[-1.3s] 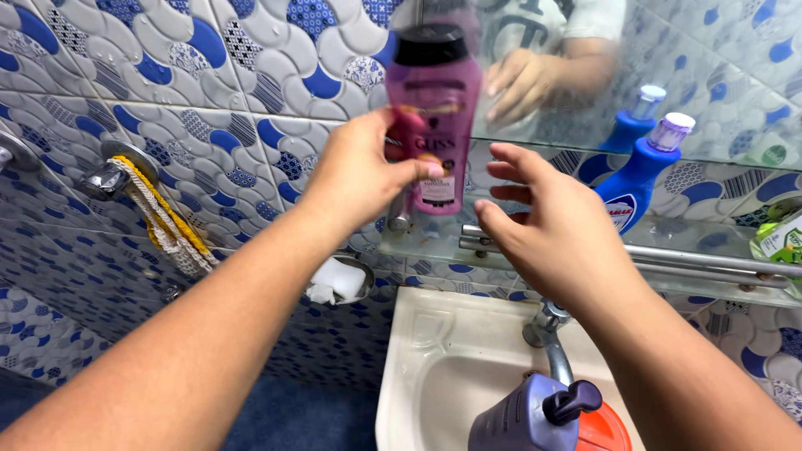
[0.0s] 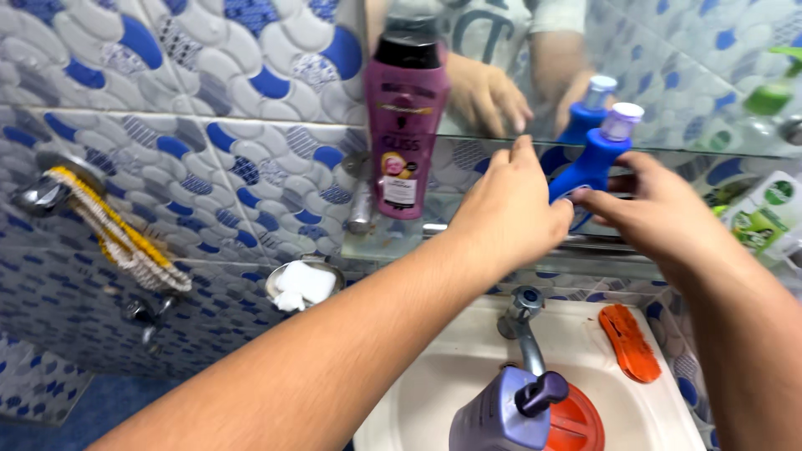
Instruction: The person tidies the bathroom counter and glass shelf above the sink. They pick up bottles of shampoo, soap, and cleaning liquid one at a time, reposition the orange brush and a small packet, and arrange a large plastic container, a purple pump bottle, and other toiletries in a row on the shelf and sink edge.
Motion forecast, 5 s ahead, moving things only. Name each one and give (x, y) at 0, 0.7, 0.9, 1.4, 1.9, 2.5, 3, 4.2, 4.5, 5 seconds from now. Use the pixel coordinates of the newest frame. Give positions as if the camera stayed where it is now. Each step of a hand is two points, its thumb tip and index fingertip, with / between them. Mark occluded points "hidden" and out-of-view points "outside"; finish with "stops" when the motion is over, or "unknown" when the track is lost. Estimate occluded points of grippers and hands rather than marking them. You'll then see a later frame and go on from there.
blue Chamak bottle: (589, 169) (468, 158) (462, 169) stops
orange scrub brush: (629, 342) (629, 342) (629, 342) (629, 342) (678, 358) (577, 201) (532, 206) stops
plastic container with orange lid: (570, 422) (570, 422) (570, 422) (570, 422) (570, 422) (570, 422) (570, 422) (573, 433) outside outside
left hand: (566, 201)/(519, 142) (506, 243)/(453, 169) (504, 251)/(461, 174) (405, 386)/(406, 366) (449, 353)/(456, 337) (501, 324)/(502, 310) (483, 335)/(484, 321) outside/(539, 445) outside (776, 392)/outside
right hand: (582, 197)/(596, 177) (471, 187)/(466, 178) (497, 191)/(502, 165) (640, 356)/(666, 324) (689, 383)/(689, 346) (603, 223)/(588, 174) (572, 205)/(572, 178) outside/(590, 435) outside outside

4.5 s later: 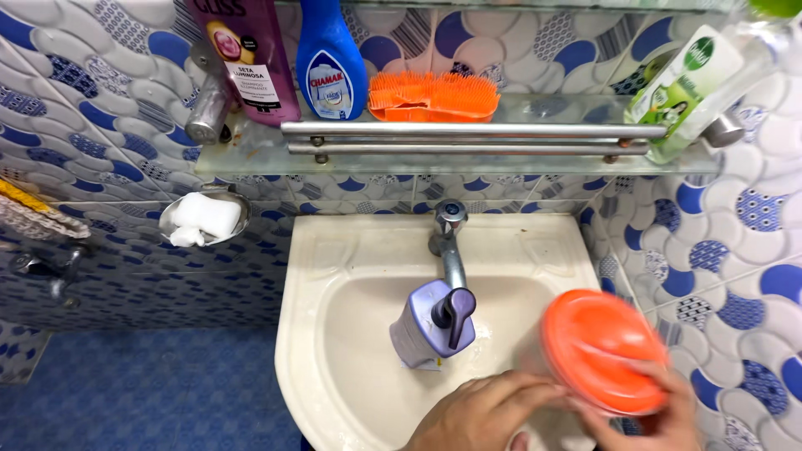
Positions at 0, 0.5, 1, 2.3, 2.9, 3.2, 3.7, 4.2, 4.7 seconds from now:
plastic container with orange lid: (589, 363) outside (610, 6) (601, 34) stops
purple pump bottle: (431, 324) (431, 324) (431, 324) (426, 345) (426, 347) (408, 345) (442, 397) (464, 386) (457, 371)
clear Dettol soap bottle with green pump: (695, 88) (695, 88) (695, 88) (695, 88) (707, 106) (598, 343) (461, 336) (436, 310) (394, 333)
left hand: (522, 437)/(551, 385) (629, 271)/(693, 157) (563, 190)/(563, 76) (442, 387)/(403, 311) (443, 398)/(406, 305) (424, 394)/(390, 303) outside/(439, 343) outside/(465, 331) (446, 436)/(436, 328)
right hand: (578, 404)/(617, 354) (780, 118)/outside (642, 18)/outside (526, 328)/(528, 297) (704, 62)/(724, 42) (588, 335)/(600, 306) (464, 362)/(462, 315) (457, 317)/(456, 278) (454, 430)/(463, 316)

